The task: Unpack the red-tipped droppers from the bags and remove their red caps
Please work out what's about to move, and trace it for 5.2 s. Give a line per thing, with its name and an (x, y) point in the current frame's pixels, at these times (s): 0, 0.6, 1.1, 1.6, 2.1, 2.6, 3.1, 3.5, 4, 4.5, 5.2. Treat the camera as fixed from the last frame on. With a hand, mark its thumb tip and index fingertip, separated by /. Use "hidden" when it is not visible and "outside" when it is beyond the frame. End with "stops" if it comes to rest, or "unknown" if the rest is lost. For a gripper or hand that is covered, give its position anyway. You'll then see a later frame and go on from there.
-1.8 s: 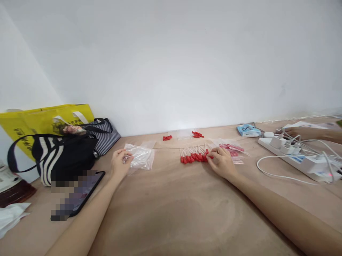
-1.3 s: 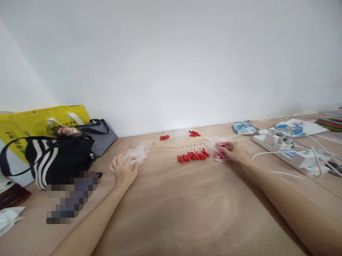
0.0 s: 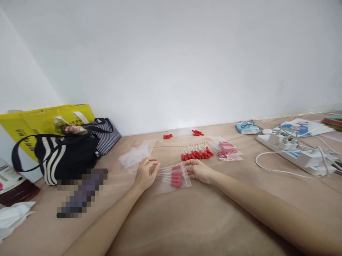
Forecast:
clear zip bag of droppers: (173, 177) (173, 178) (173, 177) (172, 178) (172, 178) (172, 178) (172, 178) (171, 184) (170, 181) stops
left hand: (159, 164)/(160, 166) (183, 192)/(185, 169) (184, 192)/(185, 171) (180, 178)/(186, 174) (180, 178)/(186, 174) (181, 179)/(186, 177) (180, 180)/(185, 177) (178, 186)/(183, 182) (177, 183)/(181, 180) (181, 180)/(188, 174) (180, 178)/(185, 175)
right hand: (184, 167)/(186, 165) (191, 181)/(189, 183) (190, 183)/(186, 182) (190, 183)/(184, 182) (189, 182)/(185, 184) (189, 181)/(186, 181) (192, 177)/(185, 176) (189, 178)/(185, 178) (185, 183)/(183, 184) (186, 175)/(185, 178) (188, 181)/(185, 182)

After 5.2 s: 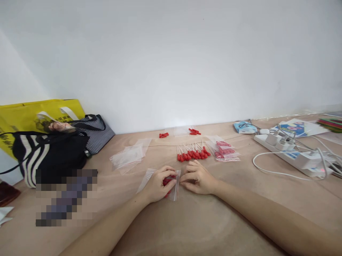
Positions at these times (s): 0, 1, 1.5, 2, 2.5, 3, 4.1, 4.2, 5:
left hand: (175, 181)/(180, 177) (174, 180)/(180, 177) (174, 180)/(180, 178) (175, 180)/(179, 177) (176, 180)/(181, 180) (176, 178)/(180, 181) (176, 179)/(178, 183) (177, 180)/(176, 184) (168, 184)/(173, 171)

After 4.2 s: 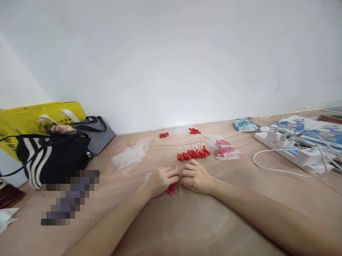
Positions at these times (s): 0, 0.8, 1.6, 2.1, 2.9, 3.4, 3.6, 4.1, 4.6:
clear zip bag of droppers: (167, 186) (170, 184) (167, 182) (167, 183) (166, 180) (167, 180) (165, 181) (164, 181) (162, 180)
bunch of red-tipped droppers: hidden hidden hidden hidden (172, 178) (177, 176) (177, 178) (176, 182) (182, 175)
left hand: (178, 179)/(177, 183) (169, 183)/(173, 170) (169, 188)/(172, 173) (168, 187)/(170, 174) (167, 185)/(169, 172) (166, 184)/(169, 172) (165, 184)/(168, 174) (166, 184)/(168, 177) (163, 183)/(166, 176)
right hand: (180, 180)/(183, 183) (187, 186)/(183, 185) (176, 193)/(173, 179) (175, 194)/(172, 175) (175, 185)/(170, 179) (179, 185)/(173, 173) (177, 196)/(170, 177) (176, 190)/(167, 185) (190, 180)/(182, 177)

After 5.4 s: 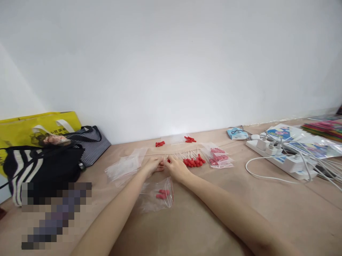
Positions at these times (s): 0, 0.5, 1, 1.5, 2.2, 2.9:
small bunch of red-tipped droppers: (161, 194) (161, 194) (161, 194) (169, 192) (201, 166) (177, 161)
left hand: (167, 158)/(166, 163) (171, 161)/(168, 161) (158, 181)/(162, 177) (162, 200)/(167, 183) (161, 205)/(167, 186) (151, 188)/(153, 182)
right hand: (167, 166)/(163, 163) (176, 174)/(175, 173) (175, 193)/(172, 191) (168, 199)/(164, 195) (203, 169)/(202, 166) (174, 161)/(174, 163)

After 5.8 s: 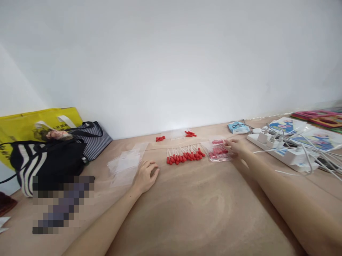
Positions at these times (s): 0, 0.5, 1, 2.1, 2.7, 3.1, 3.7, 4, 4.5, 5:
clear zip bag of droppers: (215, 147) (209, 145) (201, 142) (173, 190) (172, 192) (171, 193) stops
left hand: (158, 169)/(159, 169) (158, 170)/(159, 170) (158, 167)/(159, 165) (179, 174)/(185, 170) (184, 175)/(184, 179) (183, 176)/(184, 182) (178, 174)/(182, 180) (178, 174)/(181, 180) (180, 175)/(182, 180) (182, 179)/(181, 185)

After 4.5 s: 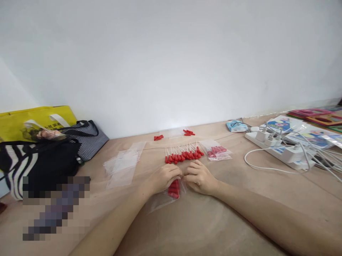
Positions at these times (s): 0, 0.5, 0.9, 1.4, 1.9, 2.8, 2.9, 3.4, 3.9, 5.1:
clear zip bag of droppers: (167, 193) (167, 194) (168, 191) (168, 191) (169, 191) (167, 190) (166, 189) (162, 188) (163, 186) (161, 194)
bunch of red-tipped droppers: hidden hidden hidden hidden hidden hidden (170, 186) (172, 184) (174, 180) (167, 163)
left hand: (179, 175)/(181, 180) (180, 179)/(179, 185) (173, 183)/(178, 178) (167, 196)/(171, 178) (166, 197)/(171, 180) (166, 193)/(170, 182) (165, 192)/(169, 182) (161, 187)/(165, 181) (161, 187)/(164, 178) (166, 158)/(171, 160)
right hand: (185, 180)/(183, 182) (186, 180)/(187, 186) (190, 186)/(183, 186) (182, 187)/(177, 184) (181, 184)/(181, 187) (175, 199)/(174, 182) (174, 199)/(173, 183) (169, 198)/(166, 187) (174, 188)/(168, 179) (170, 168)/(166, 166)

